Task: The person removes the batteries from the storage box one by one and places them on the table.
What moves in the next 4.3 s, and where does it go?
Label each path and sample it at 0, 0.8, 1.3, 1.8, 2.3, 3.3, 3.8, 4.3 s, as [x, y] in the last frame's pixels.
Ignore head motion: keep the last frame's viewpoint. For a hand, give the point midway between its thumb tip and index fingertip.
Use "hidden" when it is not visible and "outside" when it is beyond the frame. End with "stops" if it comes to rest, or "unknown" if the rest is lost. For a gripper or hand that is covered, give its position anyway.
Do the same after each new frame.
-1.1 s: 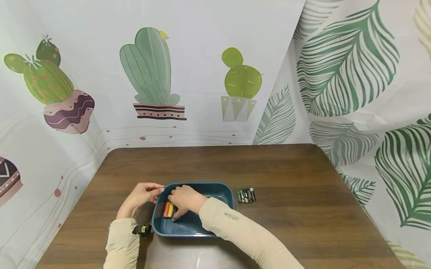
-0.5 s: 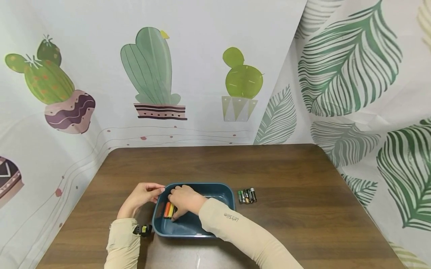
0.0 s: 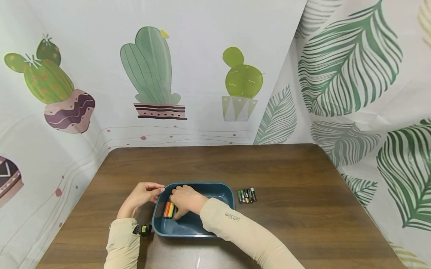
black and copper battery: [176, 211] [184, 209] [189, 205] [193, 201] [201, 195] [222, 189] [238, 184] [251, 187]
right hand: [174, 212] [183, 213] [185, 208] [191, 205] [201, 200] [223, 194] [239, 190] [252, 192]

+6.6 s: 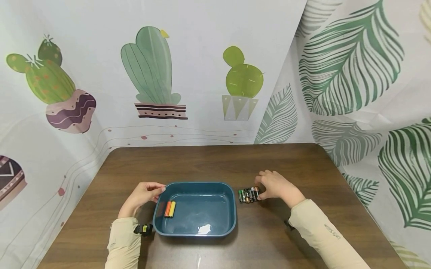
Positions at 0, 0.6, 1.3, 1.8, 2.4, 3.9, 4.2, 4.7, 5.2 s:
right hand: [259, 193] [244, 180] [216, 177] [195, 186] [178, 196] [171, 212] stops

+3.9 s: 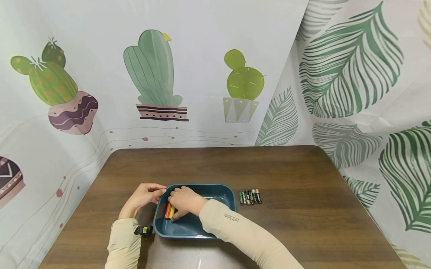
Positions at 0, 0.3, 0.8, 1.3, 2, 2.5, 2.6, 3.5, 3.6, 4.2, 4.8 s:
yellow battery: [172, 211] [172, 211] [174, 213] [176, 211] [181, 203] [187, 199] [190, 197] [211, 189] [214, 189] [231, 186] [247, 184]
right hand: [172, 213] [171, 213] [172, 215] [173, 213] [180, 205] [187, 201] [189, 200] [213, 193] [215, 192] [233, 189] [250, 189]

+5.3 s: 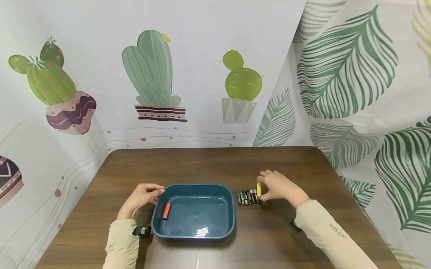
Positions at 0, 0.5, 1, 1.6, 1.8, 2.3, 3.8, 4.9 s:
right hand: [262, 194] [263, 197] [262, 197] [263, 197] [262, 197] [262, 197] [203, 177] [169, 207]

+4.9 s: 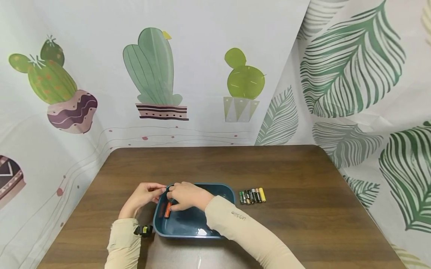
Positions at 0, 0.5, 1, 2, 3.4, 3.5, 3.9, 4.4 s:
orange battery: [168, 210] [168, 210] [168, 210] [173, 212] [192, 201] [195, 199] [207, 193] [226, 185]
right hand: [170, 207] [169, 212] [169, 211] [170, 213] [192, 202] [194, 201] [207, 194] [227, 187]

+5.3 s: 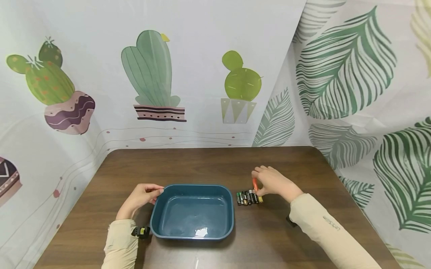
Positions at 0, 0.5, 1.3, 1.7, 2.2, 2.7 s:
orange battery: [255, 185] [263, 192] stops
right hand: [258, 189] [265, 194] [264, 197] [264, 197] [264, 197] [270, 190]

